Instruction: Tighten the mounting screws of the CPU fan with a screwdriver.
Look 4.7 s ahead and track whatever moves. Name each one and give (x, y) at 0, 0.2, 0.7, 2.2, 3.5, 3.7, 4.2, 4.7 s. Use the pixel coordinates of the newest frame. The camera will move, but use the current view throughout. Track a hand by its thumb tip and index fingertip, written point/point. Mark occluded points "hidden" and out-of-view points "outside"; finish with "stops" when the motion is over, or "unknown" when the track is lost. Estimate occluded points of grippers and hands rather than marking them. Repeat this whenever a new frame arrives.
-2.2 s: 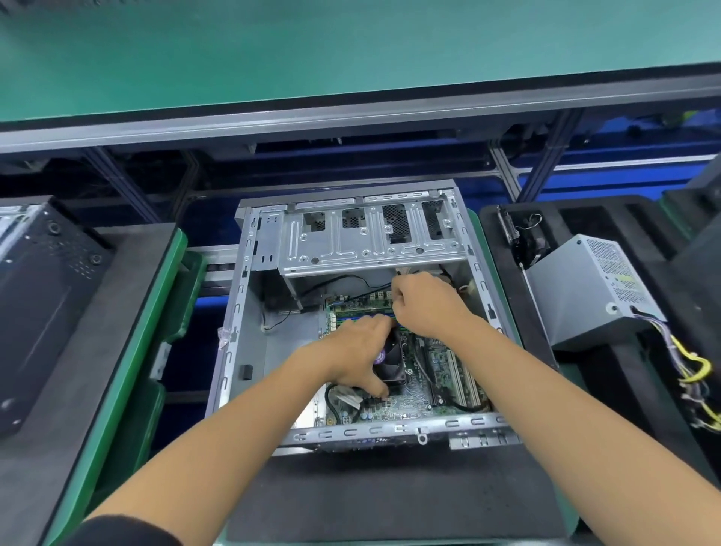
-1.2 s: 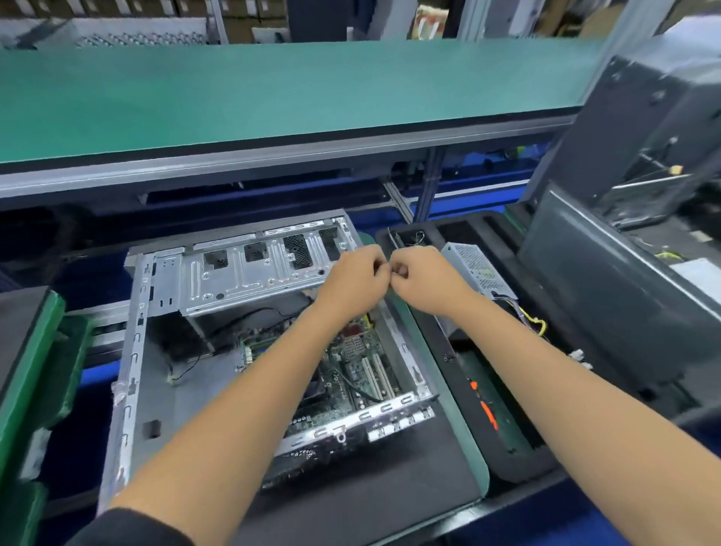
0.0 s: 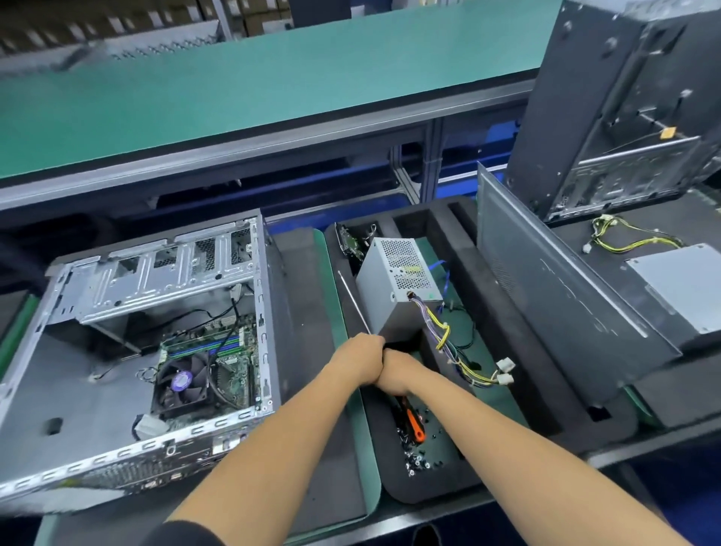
orange and black screwdriver: (394, 388) (390, 388) (381, 352) (108, 218) (123, 242) (121, 242) (110, 249) (91, 258)
left hand: (370, 351)/(376, 351) (367, 351)/(373, 352) (361, 325)/(367, 321) (176, 329)/(171, 322) (211, 353)/(206, 362) (212, 354)/(202, 364) (212, 357)/(212, 352) (211, 358)/(208, 356)
right hand: (377, 374)/(377, 368) (381, 370)/(379, 372) (380, 340)/(373, 342) outside/(41, 168) (10, 163)/(61, 191) (5, 166)/(56, 193) outside/(57, 223) outside/(8, 219)

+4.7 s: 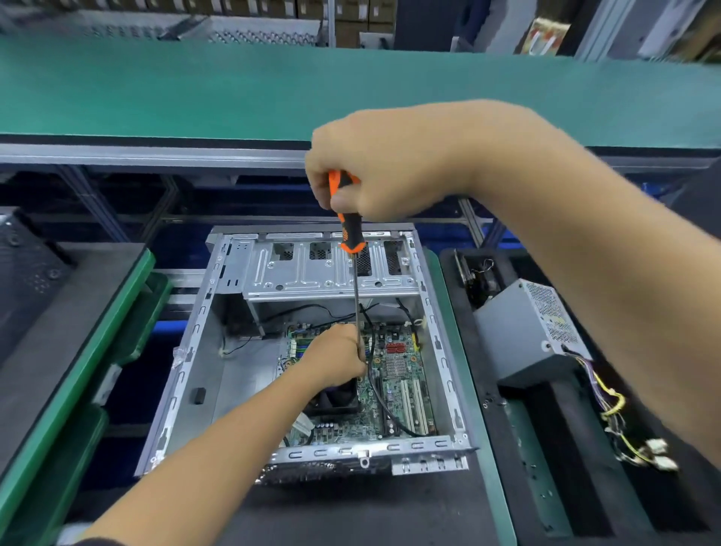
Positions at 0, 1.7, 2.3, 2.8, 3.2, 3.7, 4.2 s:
orange and black screwdriver: (354, 254) (371, 252) (375, 250) stops
left hand: (359, 364)/(359, 361) (371, 390)/(352, 368) stops
right hand: (331, 194)/(331, 206) (359, 184)/(384, 197) (361, 190)/(390, 195) (366, 184)/(390, 196) (360, 188)/(373, 195) (364, 186)/(370, 194) (374, 186)/(368, 190)

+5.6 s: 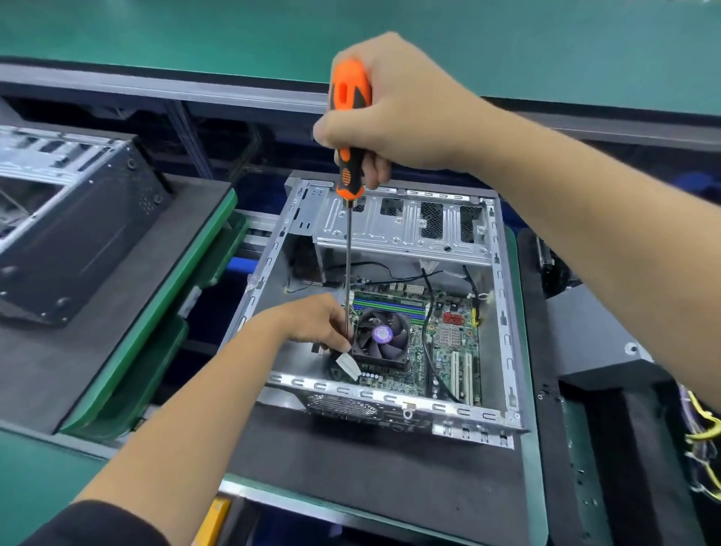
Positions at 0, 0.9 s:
right hand: (325, 129)/(345, 134) (318, 151)/(339, 139)

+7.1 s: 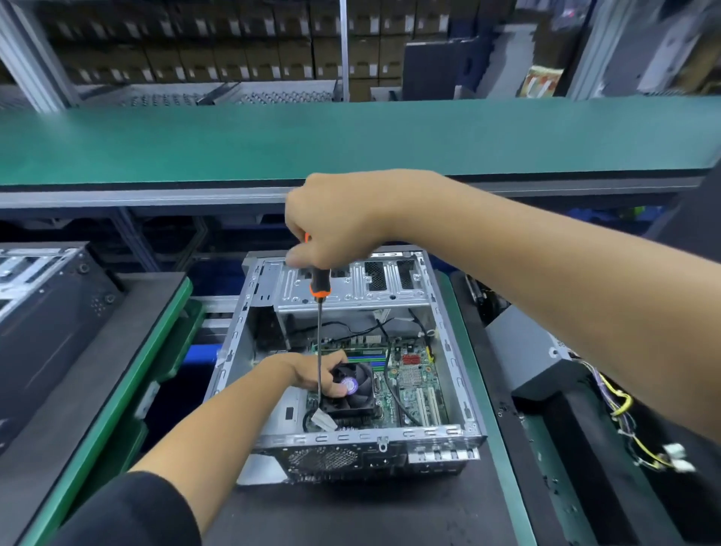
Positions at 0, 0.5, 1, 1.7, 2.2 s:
orange and black screwdriver: hidden hidden (357, 266) (385, 299) (387, 296)
black CPU fan with purple label: (349, 387) (349, 387) (351, 385) (356, 399) (358, 403)
left hand: (346, 389)/(344, 370) (350, 390)/(345, 359) (351, 389)/(356, 358) (390, 396)/(384, 389) (389, 399)/(381, 395)

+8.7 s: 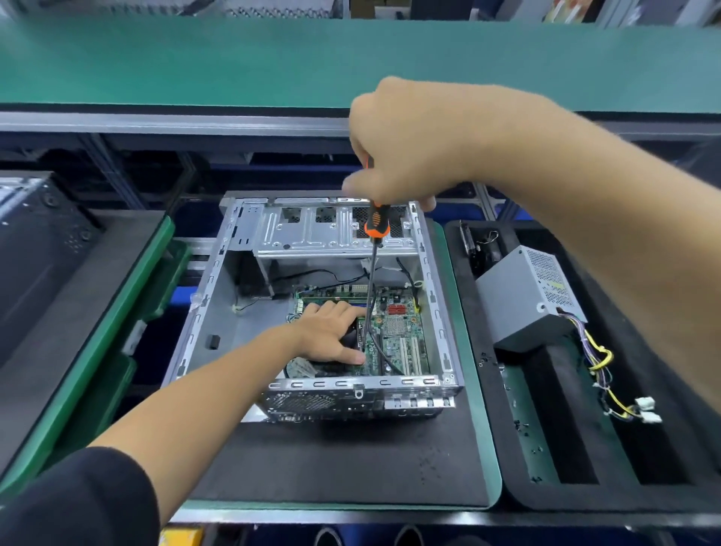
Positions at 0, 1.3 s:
orange and black screwdriver: (376, 241) (281, 202)
left hand: (367, 353)/(359, 315) (293, 316)/(299, 309)
right hand: (363, 185)/(384, 182) (283, 142)/(283, 147)

